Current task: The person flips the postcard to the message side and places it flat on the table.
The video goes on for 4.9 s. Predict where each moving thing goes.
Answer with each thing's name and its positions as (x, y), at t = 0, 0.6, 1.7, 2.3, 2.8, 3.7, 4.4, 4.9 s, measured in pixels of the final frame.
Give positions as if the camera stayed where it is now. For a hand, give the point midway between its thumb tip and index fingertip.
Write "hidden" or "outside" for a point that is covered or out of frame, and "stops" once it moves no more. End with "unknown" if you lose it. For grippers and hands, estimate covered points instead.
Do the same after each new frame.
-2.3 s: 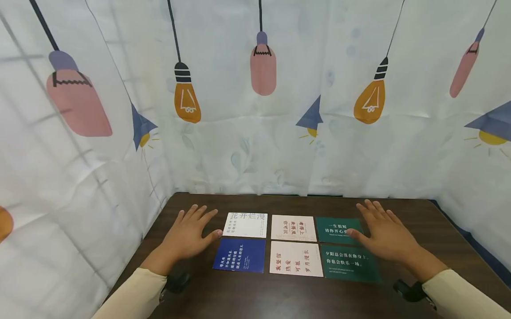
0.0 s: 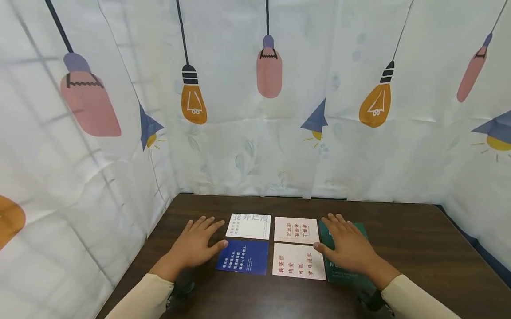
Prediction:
right hand: (313, 233) (302, 237) (287, 243) (280, 245) (275, 249) (268, 251) (261, 253) (259, 255)

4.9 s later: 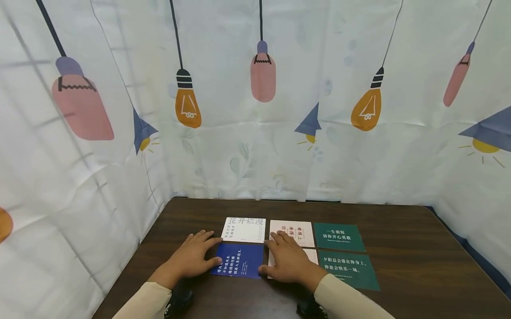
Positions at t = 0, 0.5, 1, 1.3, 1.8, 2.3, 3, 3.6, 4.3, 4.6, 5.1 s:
blue postcard with white back: (238, 260) (238, 260) (238, 260) (238, 260) (238, 260) (237, 259) (237, 259) (237, 255) (238, 251) stops

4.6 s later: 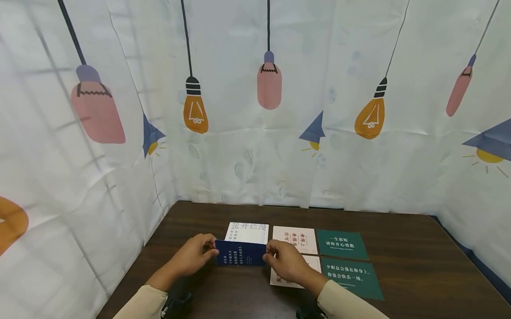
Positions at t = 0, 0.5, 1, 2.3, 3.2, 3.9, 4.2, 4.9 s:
blue postcard with white back: (241, 253) (241, 253) (241, 253) (240, 257) (241, 261) stops
left hand: (208, 254) (209, 254) (208, 254) (208, 257) (212, 261) (212, 266) stops
right hand: (257, 261) (256, 260) (256, 262) (257, 264) (255, 267) (254, 270) stops

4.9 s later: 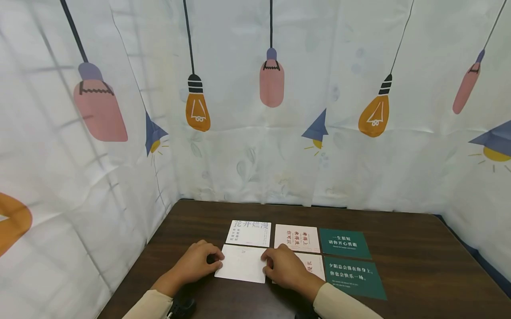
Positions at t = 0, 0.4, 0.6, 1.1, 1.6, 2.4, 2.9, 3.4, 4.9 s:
left hand: (214, 266) (213, 266) (213, 266) (215, 264) (226, 262) (243, 261) (249, 262) (253, 261) (264, 261)
right hand: (255, 269) (256, 272) (256, 272) (259, 267) (270, 263) (285, 261) (291, 261) (298, 262) (311, 266)

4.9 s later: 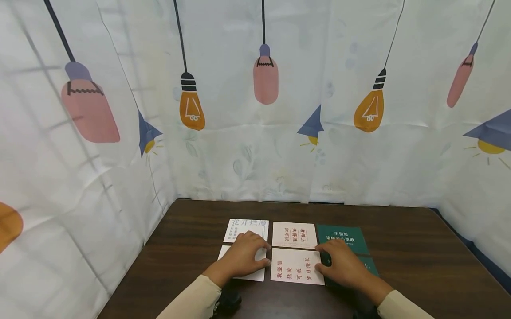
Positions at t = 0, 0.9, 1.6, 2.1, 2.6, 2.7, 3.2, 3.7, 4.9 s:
pink postcard with red text and white back: (297, 266) (297, 266) (297, 266) (296, 266) (296, 266) (296, 265) (296, 265) (296, 262) (297, 255)

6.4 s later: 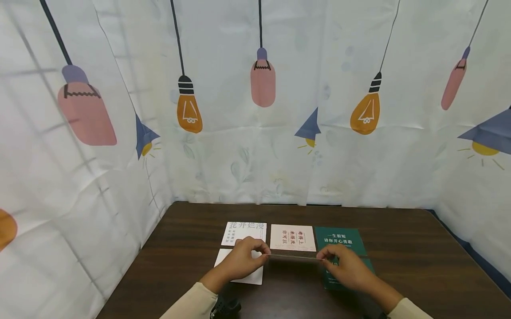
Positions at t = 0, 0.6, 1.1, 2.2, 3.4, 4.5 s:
pink postcard with red text and white back: (294, 257) (294, 260) (295, 261) (294, 267) stops
left hand: (262, 260) (260, 264) (261, 262) (264, 270) (264, 273) (271, 269)
right hand: (313, 264) (313, 266) (313, 265) (307, 271) (306, 276) (311, 271)

